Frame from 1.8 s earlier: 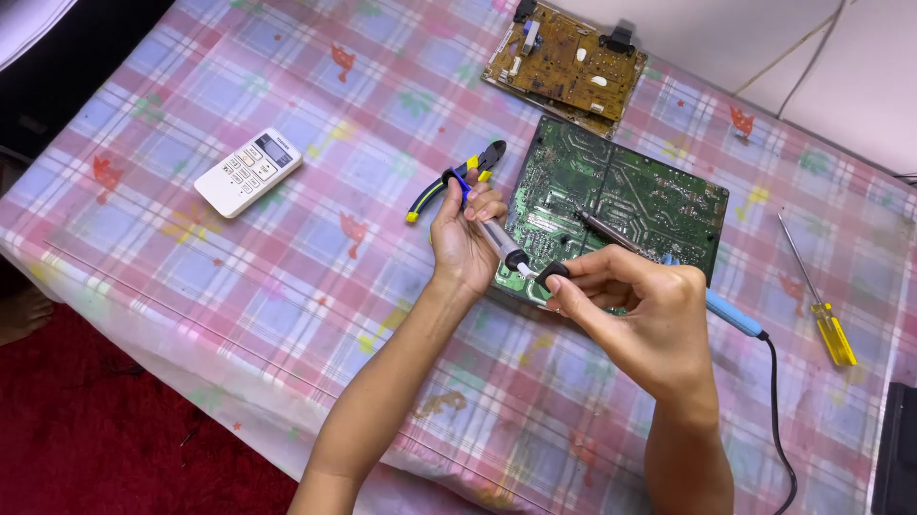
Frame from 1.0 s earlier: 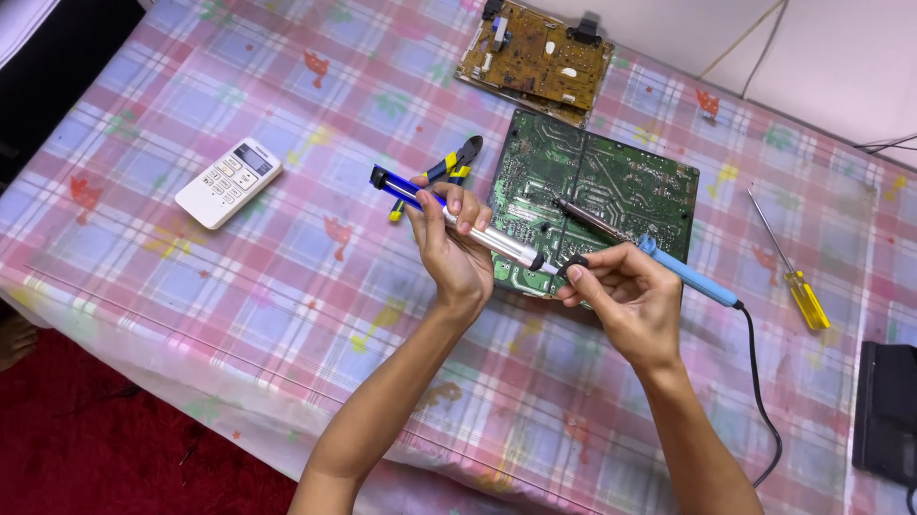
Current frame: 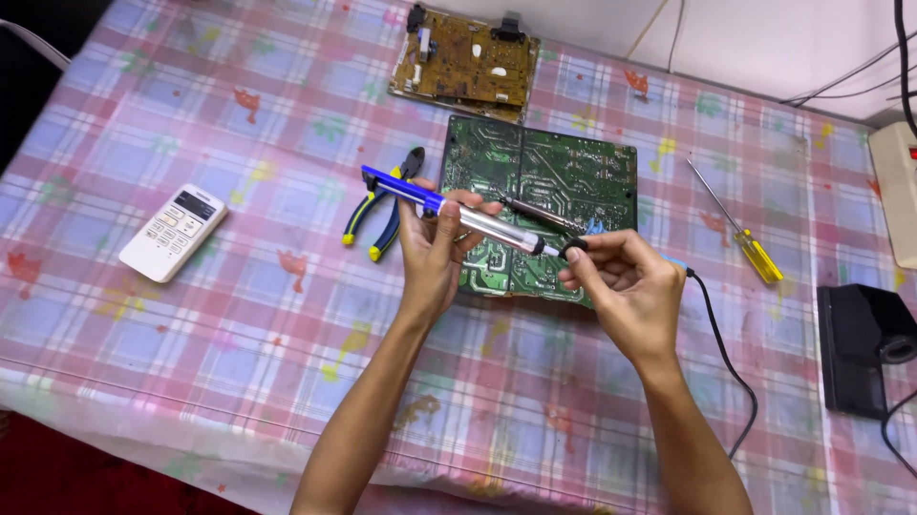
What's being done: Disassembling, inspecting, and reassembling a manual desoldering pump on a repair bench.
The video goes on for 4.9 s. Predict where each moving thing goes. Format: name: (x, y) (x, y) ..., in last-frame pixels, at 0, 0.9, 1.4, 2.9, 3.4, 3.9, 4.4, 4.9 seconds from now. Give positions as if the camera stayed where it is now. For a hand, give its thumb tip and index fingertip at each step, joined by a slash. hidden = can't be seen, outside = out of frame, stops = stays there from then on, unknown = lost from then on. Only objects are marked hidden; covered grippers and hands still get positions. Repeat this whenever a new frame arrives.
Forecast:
blue and silver desoldering pump: (458, 213) (479, 230) (469, 229) (442, 215) (443, 218) (457, 230) (539, 291) (534, 286)
small black chip with pins: (573, 248) (607, 253) (592, 260) (609, 285) (614, 279) (606, 272) stops
left hand: (450, 203)/(432, 189) (473, 226)/(477, 220) (464, 222)/(468, 216) (420, 195)/(447, 185) (452, 209)/(456, 202) (460, 233)/(486, 224) (566, 306)/(568, 281) (555, 291)/(555, 275)
right hand: (576, 253)/(579, 244) (602, 264)/(616, 260) (580, 264)/(606, 264) (601, 293)/(629, 290) (603, 289)/(632, 283) (598, 280)/(624, 272) (607, 267)/(642, 252) (570, 264)/(547, 237)

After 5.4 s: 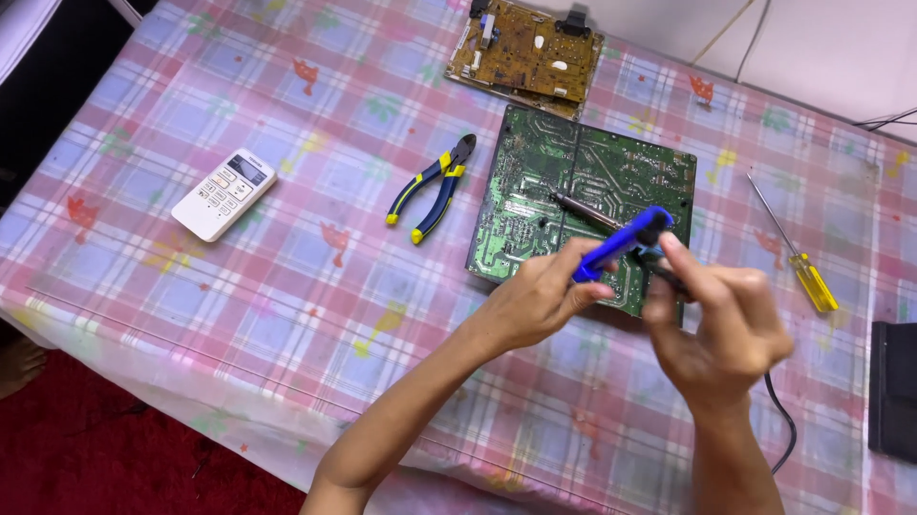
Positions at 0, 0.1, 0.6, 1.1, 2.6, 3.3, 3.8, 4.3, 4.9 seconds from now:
blue and silver desoldering pump: (585, 273) (562, 258) (530, 234) (550, 252) (564, 210) (643, 169) (562, 178) (546, 174) (489, 152)
small black chip with pins: (671, 279) (680, 286) (735, 262) (743, 314) stops
left hand: (602, 294)/(609, 252) (579, 275)/(582, 241) (552, 235)/(563, 212) (577, 271)/(560, 257) (566, 240)/(532, 219) (522, 213)/(515, 198) (546, 240)/(547, 249) (520, 226)/(537, 233) (479, 179)/(512, 173)
right hand: (669, 262)/(677, 245) (675, 276)/(715, 237) (749, 258)/(746, 248) (559, 219)/(526, 201) (610, 148)/(533, 181) (700, 110)/(829, 41) (593, 80)/(493, 168) (561, 127)/(554, 68) (570, 115)/(586, 60)

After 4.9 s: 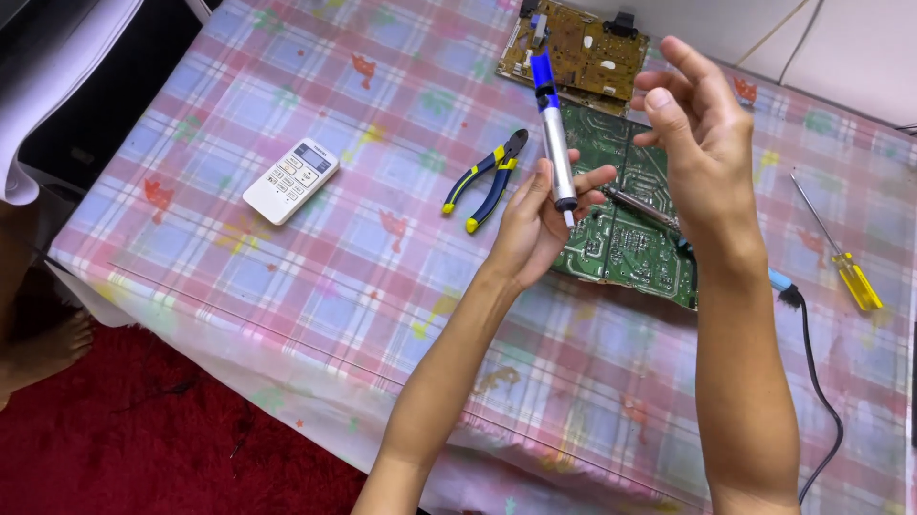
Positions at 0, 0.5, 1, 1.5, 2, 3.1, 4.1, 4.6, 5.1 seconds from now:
blue and silver desoldering pump: (555, 136) (556, 143) (625, 145) (632, 152) (616, 151) (634, 155) (522, 129) (514, 143) (516, 140)
small black chip with pins: (791, 296) (791, 296) (791, 296) (791, 296) (791, 296) (791, 296) (791, 296) (790, 292) (674, 233)
left hand: (544, 162)/(575, 157) (545, 166)/(578, 159) (606, 196)/(624, 187) (610, 202)/(618, 193) (589, 192)/(598, 176) (609, 204)/(608, 200) (534, 163)/(546, 152) (506, 154)/(533, 143) (524, 160)/(542, 147)
right hand: (654, 96)/(668, 45) (627, 115)/(632, 73) (625, 136)/(626, 94) (695, 84)/(627, 85) (640, 108)/(616, 76) (690, 71)/(625, 119) (831, 127)/(834, 91) (786, 303)/(791, 293) (661, 238)/(684, 234)

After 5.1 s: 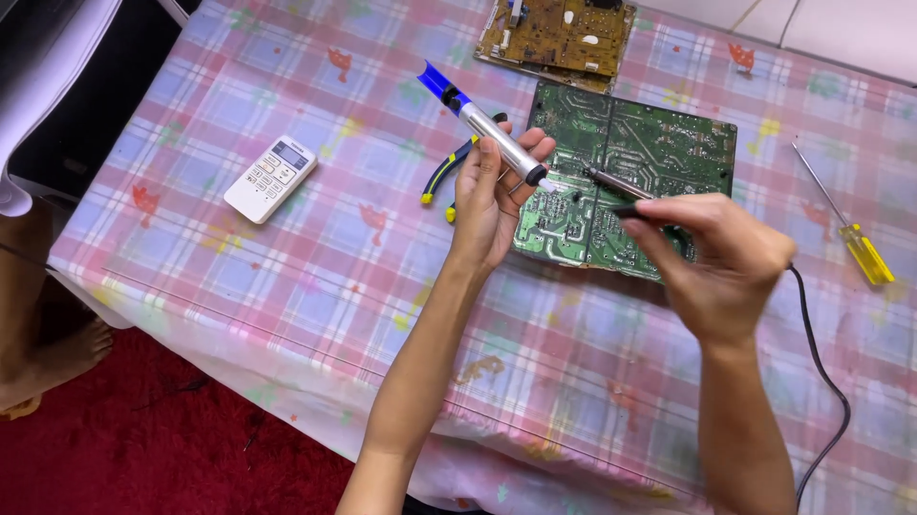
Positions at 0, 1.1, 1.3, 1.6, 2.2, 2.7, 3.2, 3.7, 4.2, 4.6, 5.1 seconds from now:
blue and silver desoldering pump: (480, 123) (483, 129) (485, 130) (483, 127) (511, 131) (466, 115) (490, 130) (494, 132) (492, 130) (516, 131) (495, 127)
small black chip with pins: (625, 210) (575, 192) (574, 192) (569, 192) (585, 207) (627, 232) (590, 199) (582, 200) (572, 197) (579, 213) (594, 206)
left hand: (488, 144)/(510, 129) (490, 144)/(508, 133) (492, 143)/(509, 132) (495, 144)/(509, 135) (530, 155)/(533, 149) (491, 141)/(496, 128) (505, 145)/(514, 144) (508, 146)/(517, 144) (507, 145)/(515, 145) (533, 156)/(535, 150) (506, 148)/(517, 151)
right hand: (624, 216)/(646, 211) (579, 197)/(595, 199) (580, 197)/(596, 202) (586, 191)/(580, 210) (597, 214)/(594, 207) (639, 238)/(637, 233) (594, 204)/(609, 208) (588, 204)/(602, 205) (589, 198)/(591, 208) (589, 217)/(593, 214) (599, 212)/(613, 206)

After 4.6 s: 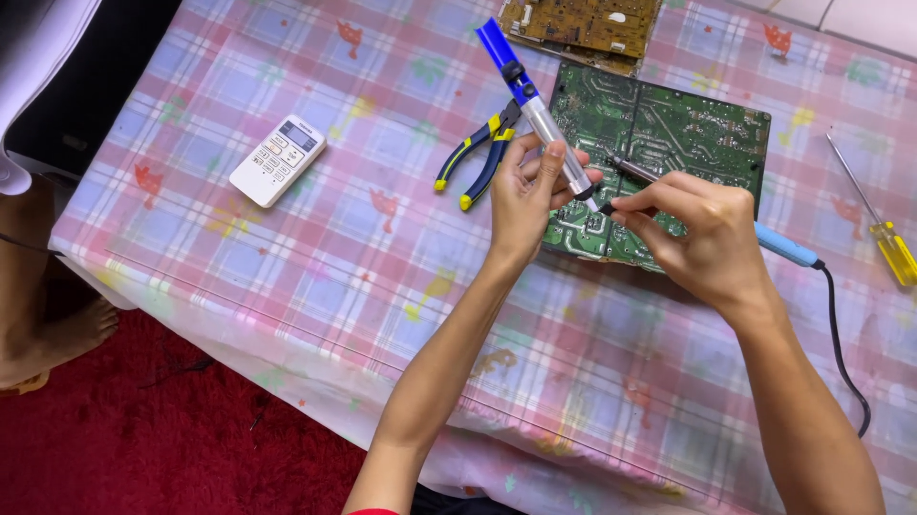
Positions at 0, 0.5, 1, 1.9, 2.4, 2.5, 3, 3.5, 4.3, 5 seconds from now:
blue and silver desoldering pump: (540, 119) (518, 114) (520, 115) (518, 119) (520, 119) (527, 116) (527, 107) (525, 119) (511, 113) (506, 107)
small black chip with pins: (606, 209) (625, 203) (605, 202) (596, 204) (595, 201) (596, 205) (616, 295) (598, 299) stops
left hand: (559, 146)/(559, 139) (530, 136)/(540, 140) (531, 136)/(543, 132) (526, 135)/(542, 132) (535, 138)/(539, 141) (543, 141)/(548, 143) (540, 137)/(543, 127) (530, 137)/(547, 130) (532, 142)/(537, 120) (528, 143)/(533, 118)
right hand: (615, 213)/(620, 210) (628, 208)/(644, 203) (609, 208)/(624, 203) (607, 201)/(600, 215) (609, 205)/(610, 207) (607, 209)/(608, 208) (621, 293)/(618, 294) (606, 304)/(612, 310) (603, 202)/(603, 198) (590, 197)/(584, 205)

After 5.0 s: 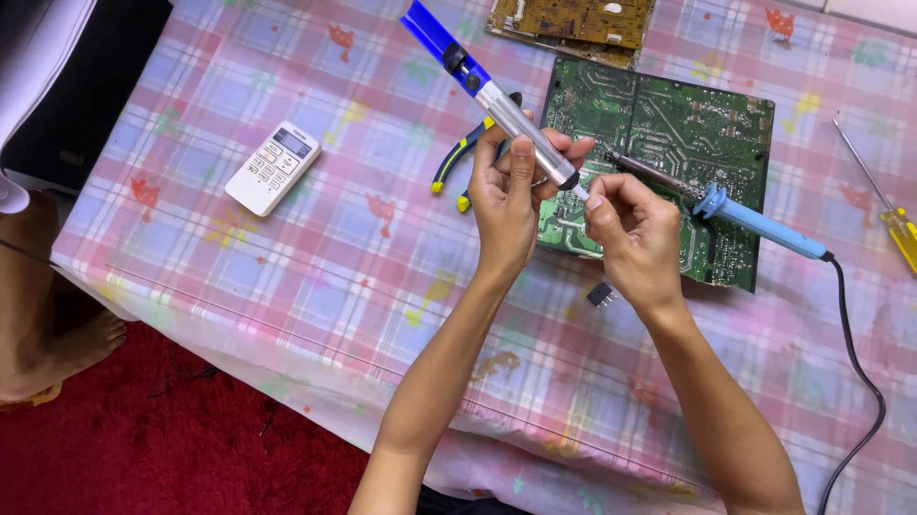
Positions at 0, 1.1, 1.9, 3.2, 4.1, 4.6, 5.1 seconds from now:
blue and silver desoldering pump: (497, 106) (508, 116) (512, 119) (509, 126) (522, 116) (491, 104) (509, 114)
small black chip with pins: (599, 293) (599, 293) (590, 300) (597, 185) (596, 199) (629, 254) (604, 205)
left hand: (521, 143)/(526, 116) (524, 138)/(531, 131) (524, 134)/(535, 132) (512, 135)/(536, 143) (537, 138)/(538, 134) (505, 131)/(511, 133) (522, 138)/(531, 140)
right hand: (588, 195)/(582, 203) (593, 187)/(594, 190) (587, 284)/(591, 289) (596, 189)/(603, 179) (606, 200)/(604, 196) (635, 262)/(631, 255) (603, 209)/(614, 202)

